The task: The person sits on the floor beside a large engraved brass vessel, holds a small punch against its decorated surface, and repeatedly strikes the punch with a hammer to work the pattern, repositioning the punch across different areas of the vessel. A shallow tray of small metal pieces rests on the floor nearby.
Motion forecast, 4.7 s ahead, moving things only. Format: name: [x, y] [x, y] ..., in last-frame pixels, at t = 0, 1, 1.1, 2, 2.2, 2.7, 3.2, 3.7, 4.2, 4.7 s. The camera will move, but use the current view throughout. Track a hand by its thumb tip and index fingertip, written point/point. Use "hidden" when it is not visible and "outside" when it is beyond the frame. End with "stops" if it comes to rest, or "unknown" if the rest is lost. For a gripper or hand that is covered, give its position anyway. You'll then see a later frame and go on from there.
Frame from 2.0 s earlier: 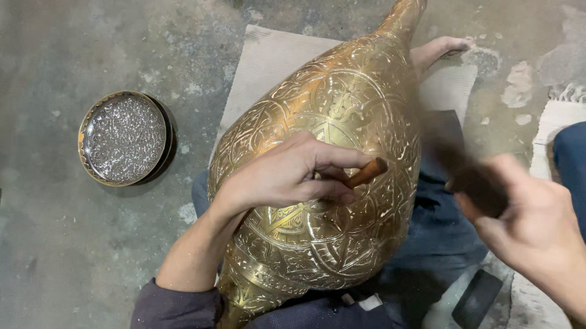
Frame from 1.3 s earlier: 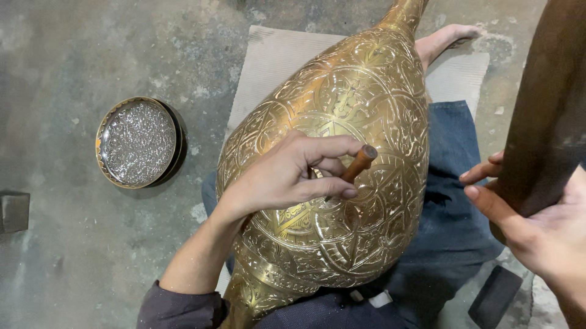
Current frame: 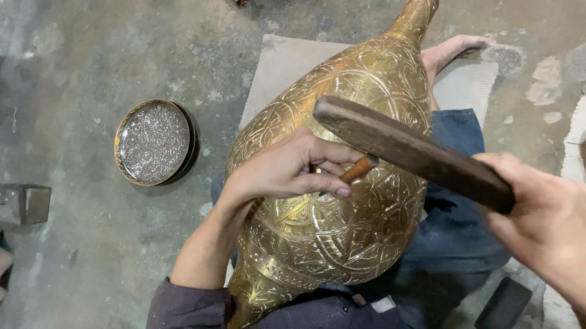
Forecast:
small orange-handled punch: [354, 172] [346, 168] [347, 167] [338, 169] [327, 171] [359, 160] [365, 173] [372, 172] [372, 179] [361, 169]
dark flat wooden mallet: [414, 152] [531, 84] [400, 136] [425, 98] [422, 93] [427, 176] [497, 125] [552, 127] [553, 129] [548, 208]
left hand: [348, 196]/[369, 171] [343, 187]/[362, 157] [345, 188]/[363, 163] [335, 190]/[349, 154] [332, 187]/[340, 156] [366, 181]/[375, 137] [363, 190]/[375, 160] [367, 194]/[388, 164] [365, 198]/[395, 167] [360, 191]/[385, 152]
right hand: [483, 205]/[469, 165] [461, 176]/[470, 147] [467, 174]/[462, 144] [450, 167]/[453, 127] [455, 173]/[465, 145] [477, 223]/[477, 182] [496, 207]/[497, 173] [483, 199]/[498, 177] [478, 202]/[498, 171] [497, 208]/[531, 185]

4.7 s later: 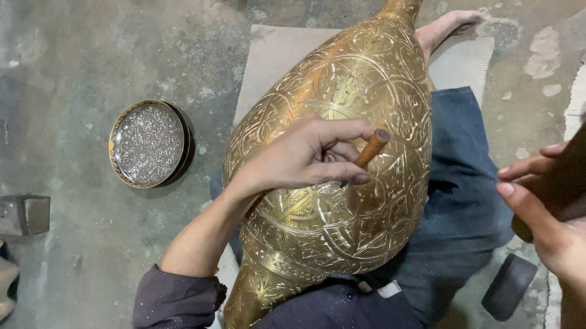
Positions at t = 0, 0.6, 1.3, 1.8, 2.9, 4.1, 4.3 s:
small orange-handled punch: [365, 155] [370, 161] [381, 170] [383, 176] [383, 185] [379, 190] [378, 191]
dark flat wooden mallet: [560, 183] [550, 115] [444, 147] [436, 146] [456, 175] [535, 229] [537, 247]
left hand: [366, 178]/[390, 136] [369, 181]/[389, 143] [370, 190]/[381, 181] [367, 193]/[395, 181] [369, 202]/[407, 188] [360, 207]/[398, 194] [361, 209]/[397, 197]
right hand: [507, 186]/[542, 160] [482, 205]/[507, 176] [479, 195]/[495, 161] [476, 204]/[491, 172] [457, 224]/[473, 201] [447, 235]/[472, 224] [443, 236]/[475, 219]

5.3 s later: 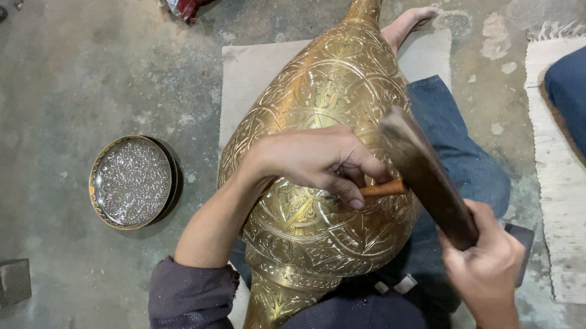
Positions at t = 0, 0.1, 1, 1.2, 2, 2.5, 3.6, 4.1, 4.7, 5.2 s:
large engraved brass vessel: [321, 157] [321, 157] [321, 157] [321, 157] [321, 157] [321, 157] [321, 157] [316, 164] [307, 164] [276, 159]
small orange-handled punch: [376, 190] [375, 190] [372, 199] [369, 200] [340, 161] [341, 164] [197, 148] hidden hidden hidden
dark flat wooden mallet: [430, 178] [528, 185] [511, 235] [527, 233] [418, 173] [434, 149] [413, 264] [406, 292] stops
left hand: [361, 205]/[394, 190] [360, 206]/[391, 193] [353, 211]/[386, 199] [354, 214]/[388, 204] [339, 181]/[356, 150] [339, 186]/[349, 162] [208, 147]/[209, 144] [260, 150]/[270, 149] [244, 154]/[258, 153] [205, 144]/[219, 145]
right hand: [440, 224]/[460, 204] [443, 219]/[471, 202] [437, 221]/[450, 213] [445, 221]/[466, 212] [435, 217]/[447, 193] [484, 187]/[490, 154] [403, 273]/[421, 249] [442, 188]/[421, 173] [432, 182]/[400, 170] [380, 178]/[356, 170]

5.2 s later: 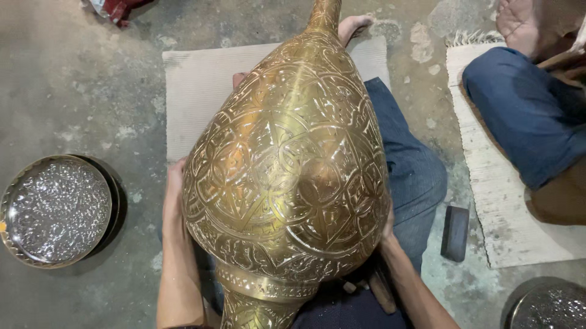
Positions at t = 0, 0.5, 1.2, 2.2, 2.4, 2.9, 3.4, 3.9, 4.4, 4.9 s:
large engraved brass vessel: [287, 169] [223, 194] stops
small orange-handled punch: hidden [87, 160] [202, 228] [257, 219] [255, 219] [261, 231] [259, 230] stops
dark flat wooden mallet: [382, 291] [329, 251] [344, 311] [337, 243] [335, 235] [386, 186] [382, 204] [374, 205] [365, 167] [331, 207]
left hand: [190, 159]/[206, 160] [86, 154]/[87, 149] [221, 240]/[211, 220] [261, 244]/[272, 199] [257, 242]/[270, 201] [258, 254]/[278, 225] [262, 254]/[274, 229] [263, 253]/[274, 226] [259, 253]/[272, 227] [257, 246]/[270, 227]
right hand: [385, 179]/[357, 173] [315, 255]/[326, 234] [338, 305]/[348, 291] [337, 269]/[353, 255] [345, 265]/[354, 235] [362, 229]/[360, 220] [356, 212]/[361, 195] [351, 209]/[360, 185] [347, 218]/[345, 210] [359, 216]/[353, 192]

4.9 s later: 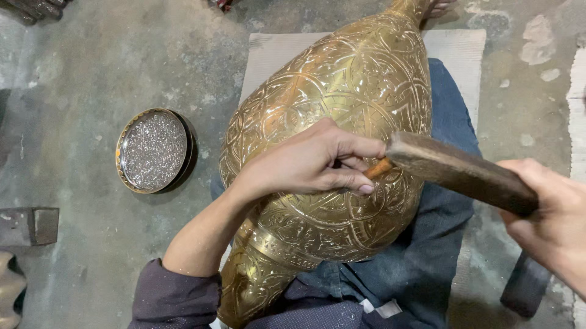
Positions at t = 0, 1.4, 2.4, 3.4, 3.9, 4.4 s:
small orange-handled punch: [375, 171] [375, 172] [365, 174] [364, 181] [362, 184] [358, 185]
dark flat wooden mallet: [462, 174] [465, 159] [524, 179] [434, 154] [419, 160] [498, 197]
left hand: [369, 190]/[386, 176] [365, 195]/[385, 171] [364, 196]/[393, 164] [354, 202]/[379, 179] [352, 204]/[378, 182] [349, 205]/[375, 184]
right hand: [488, 201]/[489, 169] [471, 203]/[476, 165] [480, 169]/[519, 134] [462, 204]/[458, 170] [449, 198]/[449, 164] [463, 183]/[489, 150]

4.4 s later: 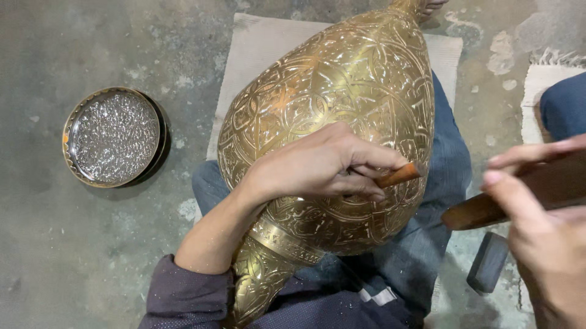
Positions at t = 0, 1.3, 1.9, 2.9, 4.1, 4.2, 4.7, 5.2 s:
small orange-handled punch: [392, 178] [383, 186] [381, 191] [335, 110] [359, 113] [359, 113] [363, 117] [364, 120]
dark flat wooden mallet: [522, 192] [468, 161] [551, 196] [494, 192] [495, 13] [482, 40] outside outside
left hand: [381, 199]/[410, 177] [374, 208]/[401, 189] [369, 210]/[397, 191] [348, 130]/[345, 101] [360, 134]/[377, 86] [363, 135]/[377, 97] [367, 138]/[383, 96] [365, 140]/[383, 100]
right hand: [487, 178]/[516, 148] [461, 199]/[470, 170] [461, 195]/[482, 179] [431, 245]/[436, 238] [514, 141]/[543, 120] [511, 149]/[531, 118] [500, 125]/[536, 106] [517, 132]/[536, 103]

